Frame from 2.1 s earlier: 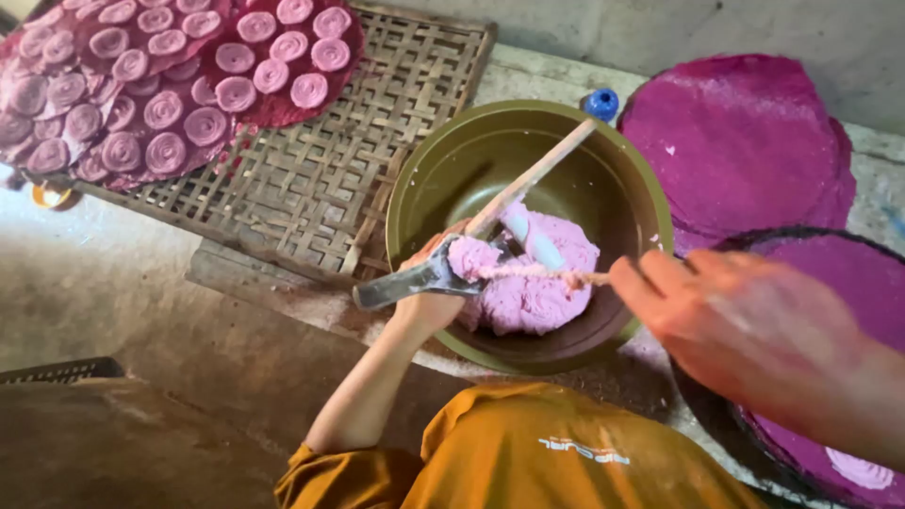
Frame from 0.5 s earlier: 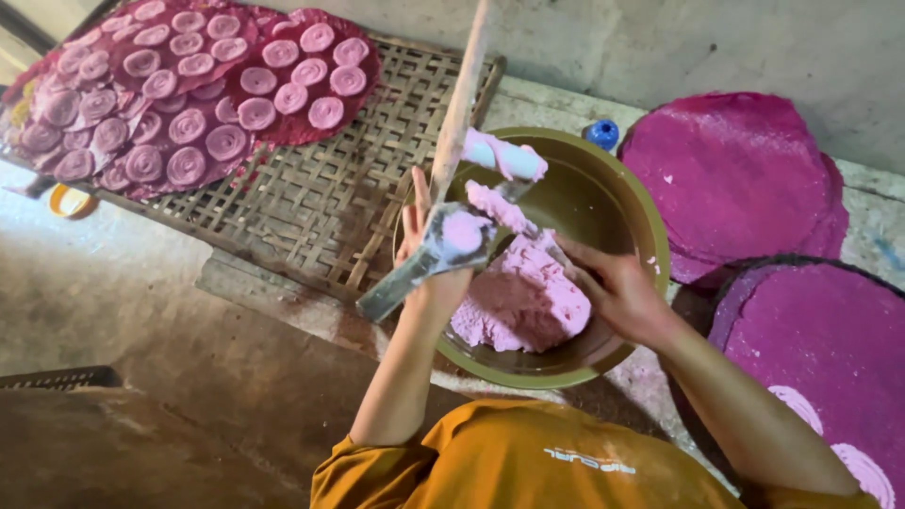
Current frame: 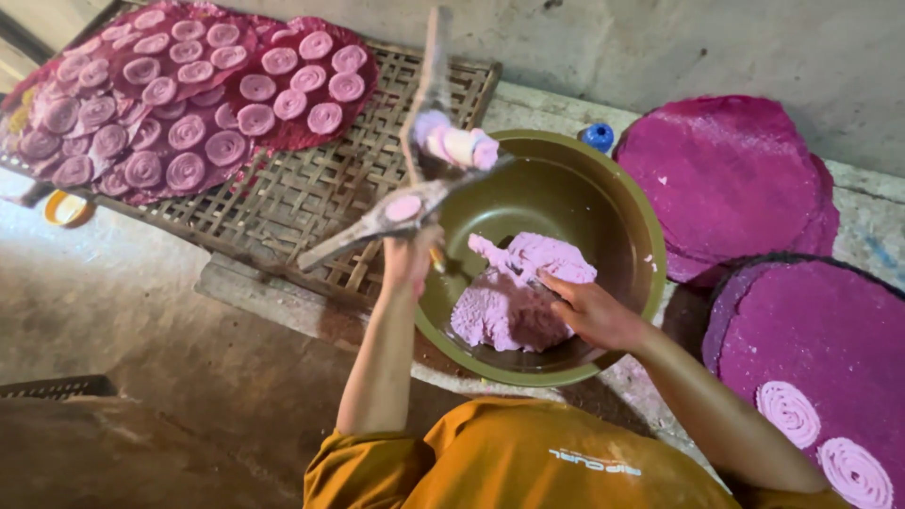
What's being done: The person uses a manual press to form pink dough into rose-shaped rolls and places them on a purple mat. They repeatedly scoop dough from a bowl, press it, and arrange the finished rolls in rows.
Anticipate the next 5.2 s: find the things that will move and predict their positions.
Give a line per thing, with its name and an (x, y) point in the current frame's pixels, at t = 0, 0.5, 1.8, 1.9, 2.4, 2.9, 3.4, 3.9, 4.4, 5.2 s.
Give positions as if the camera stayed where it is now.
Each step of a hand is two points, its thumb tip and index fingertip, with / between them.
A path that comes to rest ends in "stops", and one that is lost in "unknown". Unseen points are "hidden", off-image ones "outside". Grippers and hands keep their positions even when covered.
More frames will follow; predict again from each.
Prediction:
dough press barrel with orange tube and dark handles: (403, 212) (572, 341) outside outside (813, 383) outside (855, 427) (796, 377) (810, 373) (843, 373)
wooden press plunger with white piston: (436, 130) (787, 341) outside outside (899, 412) outside outside (854, 389) (867, 382) outside
narrow dough-covered spatula: (516, 267) hidden (534, 300) stops
round black tray lined with purple mat: (820, 375) (820, 375) (791, 403) (806, 397) stops
left hand: (440, 228)/(427, 201) (612, 377)/(613, 335) (718, 377)/(693, 332) (732, 363)/(694, 313) (741, 355)/(749, 360) (641, 252)/(615, 222) (838, 320)/outside (749, 279)/(773, 288) (754, 267)/(774, 282) (802, 262)/(827, 275)
right hand: (555, 300)/(540, 260) (796, 348)/(786, 261) outside outside outside/(870, 449) outside outside/(865, 499) (887, 437)/(832, 455) (901, 427)/(879, 474) outside

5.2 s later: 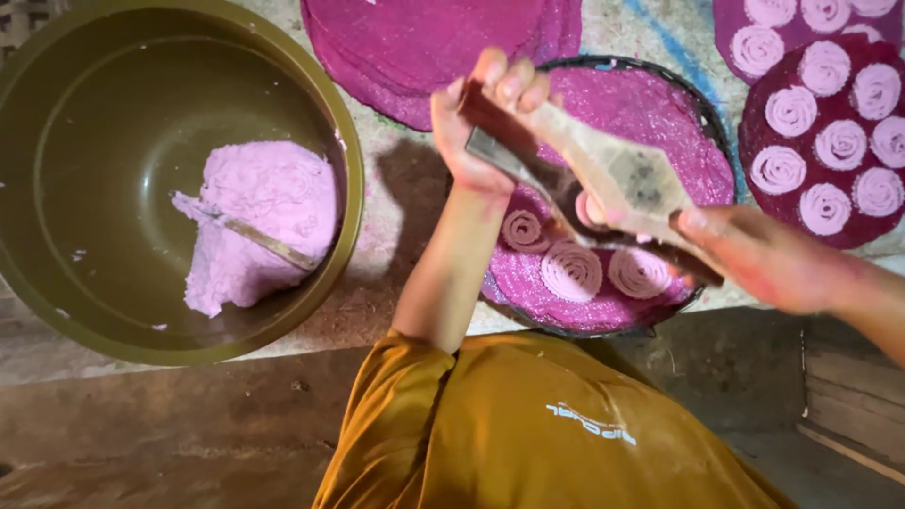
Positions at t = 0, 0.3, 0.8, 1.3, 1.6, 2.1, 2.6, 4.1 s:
dough press barrel with orange tube and dark handles: (563, 198) (518, 190) (566, 172) (509, 178) (520, 159) (577, 155) (665, 197) (741, 225)
wooden press plunger with white piston: (629, 181) (580, 169) (628, 150) (575, 153) (581, 140) (652, 141) (756, 204) (839, 247)
left hand: (455, 82)/(485, 90) (400, 53)/(433, 65) (454, 39)/(491, 45) (363, 47)/(432, 18) (481, 186)/(484, 149) (501, 236)/(501, 225) (550, 261)/(545, 231) (507, 261)/(549, 232)
right hand: (683, 221)/(675, 262) (640, 212)/(614, 243) (680, 190)/(668, 235) (631, 182)/(600, 227) (644, 181)/(599, 209) (720, 203)/(640, 207) (815, 282)/(696, 258) (869, 329)/(749, 255)

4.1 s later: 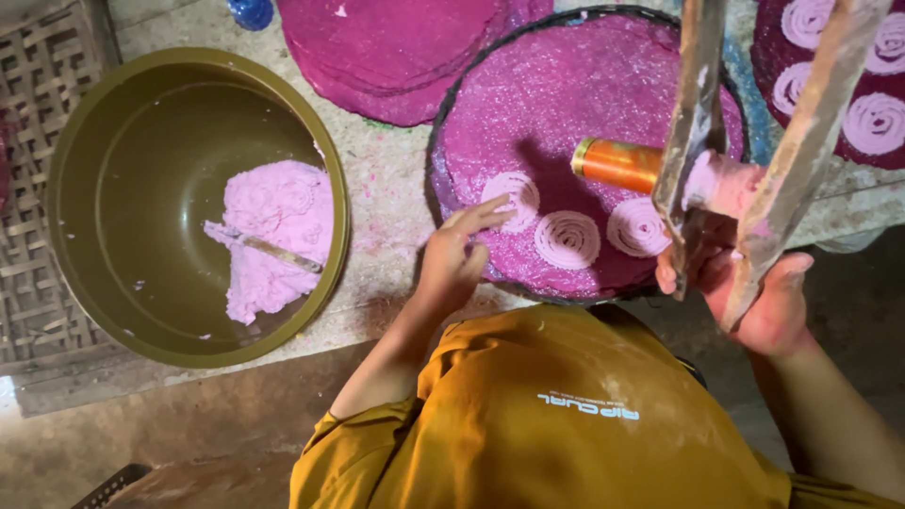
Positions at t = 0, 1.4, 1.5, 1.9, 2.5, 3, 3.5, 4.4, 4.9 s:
dough press barrel with orange tube and dark handles: (676, 173) (673, 179) (675, 179) (687, 176) (682, 152) (581, 184) (474, 192) (449, 178) (476, 178)
wooden press plunger with white piston: (785, 177) (778, 181) (781, 182) (798, 181) (800, 153) (645, 156) (505, 153) (489, 148) (515, 140)
left hand: (474, 248)/(509, 212) (490, 265)/(517, 240) (483, 264)/(513, 239) (370, 215)/(363, 167) (482, 149)/(418, 115) (450, 205)/(386, 170) (344, 116)/(374, 115) (320, 109)/(350, 112) (345, 99)/(378, 101)
right hand: (817, 265)/(703, 201) (806, 268)/(694, 203) (808, 269)/(692, 205) (823, 270)/(706, 204) (813, 243)/(683, 205) (704, 209)/(627, 221) (563, 167)/(589, 207) (537, 165)/(575, 199) (568, 152)/(607, 196)

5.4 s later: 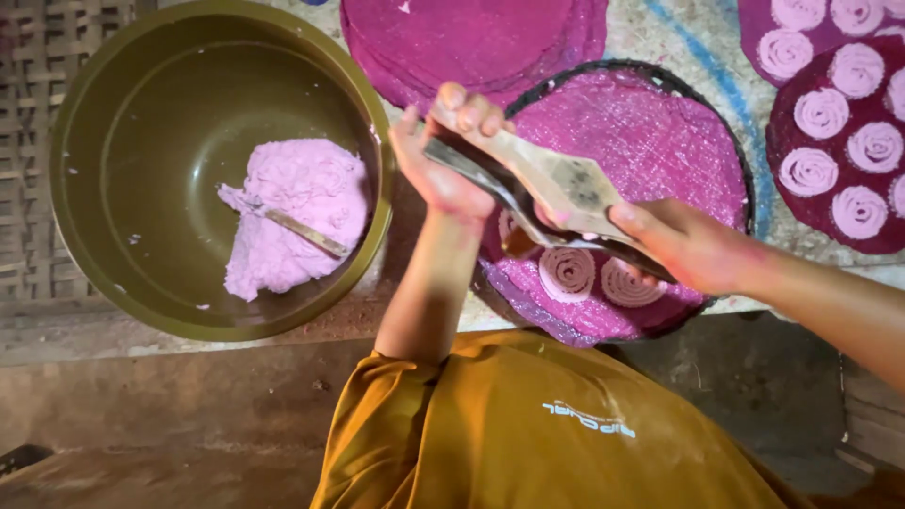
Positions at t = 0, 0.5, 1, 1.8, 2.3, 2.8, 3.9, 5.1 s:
dough press barrel with orange tube and dark handles: (526, 219) (528, 163) (554, 223) (617, 156) (675, 174) (738, 195) (772, 162) (517, 190)
wooden press plunger with white piston: (570, 187) (571, 139) (602, 199) (665, 145) (735, 172) (808, 190) (839, 167) (547, 165)
left hand: (410, 106)/(450, 116) (419, 49)/(457, 65) (446, 120)/(477, 128) (572, 191)/(582, 160) (549, 188)/(548, 167) (533, 181)/(538, 155) (482, 189)/(475, 163) (420, 103)/(440, 121)
right hand: (619, 209)/(626, 265) (613, 163)/(614, 193) (646, 214)/(658, 263) (710, 181)/(700, 213) (779, 227)/(717, 235) (838, 275)/(747, 244) (858, 227)/(745, 223) (591, 181)/(590, 195)

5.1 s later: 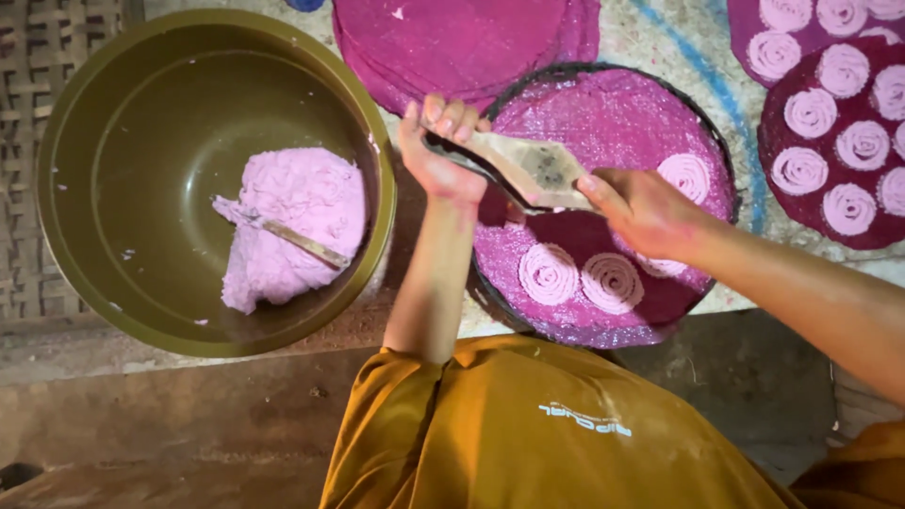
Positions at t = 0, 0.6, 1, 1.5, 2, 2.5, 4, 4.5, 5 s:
dough press barrel with orange tube and dark handles: (512, 192) (506, 184) (537, 200) (499, 218) (515, 158) (484, 184) (697, 144) (741, 179) (754, 202)
wooden press plunger with white piston: (540, 167) (537, 159) (570, 171) (531, 190) (545, 129) (512, 156) (752, 125) (795, 163) (817, 180)
left hand: (412, 108)/(432, 125) (387, 83)/(417, 106) (420, 105)/(447, 123) (378, 115)/(411, 138) (402, 45)/(431, 69) (354, 66)/(385, 92) (486, 268)/(489, 243) (535, 248)/(536, 222) (539, 233)/(537, 213)
right hand: (585, 181)/(584, 195) (586, 172)/(577, 186) (622, 181)/(615, 200) (583, 198)/(566, 212) (594, 138)/(595, 159) (564, 160)/(562, 196) (806, 171)/(724, 196) (830, 220)/(738, 241) (836, 252)/(748, 261)

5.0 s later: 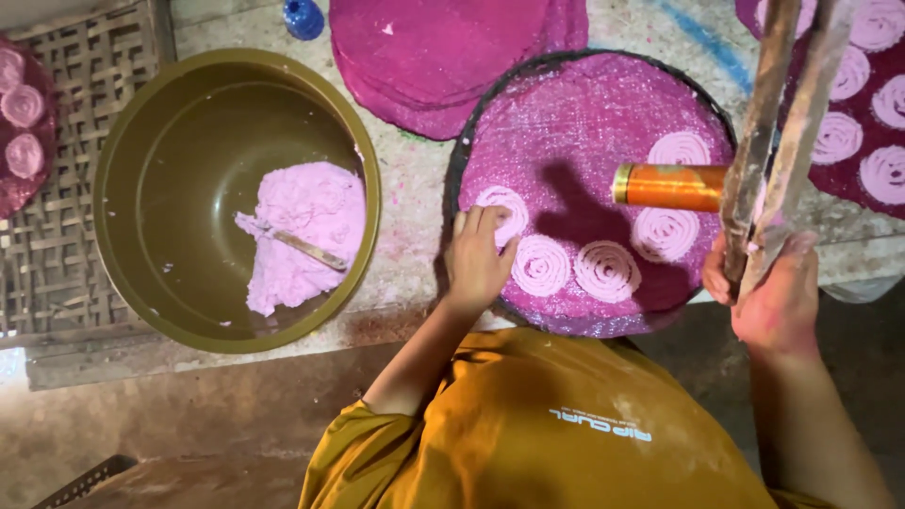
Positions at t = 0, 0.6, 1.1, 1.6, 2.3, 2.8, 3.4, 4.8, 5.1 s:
dough press barrel with orange tube and dark handles: (728, 191) (718, 203) (405, 313) (331, 314) (305, 326) (332, 427) (258, 365) (29, 322) (33, 323)
wooden press plunger with white piston: (792, 163) (781, 173) (384, 336) (316, 347) (311, 369) outside (233, 355) outside outside
lump of pink dough: (305, 232) (305, 232) (305, 232) (305, 232) (305, 232) (305, 232) (305, 232) (311, 229) (291, 220)
left hand: (514, 237)/(509, 217) (470, 229)/(486, 199) (440, 314)/(447, 280) (362, 327)/(369, 298) (305, 330)/(319, 304) (296, 340)/(313, 315) (273, 401)/(304, 365) (23, 300)/outside (33, 292)/(2, 274)
right hand: (817, 238)/(732, 254) (805, 241)/(727, 255) (531, 229)/(542, 205) (511, 242)/(523, 214) (306, 431)/(321, 358) outside/(331, 506) (236, 294)/(212, 301) (231, 231)/(241, 234) (220, 255)/(225, 250)

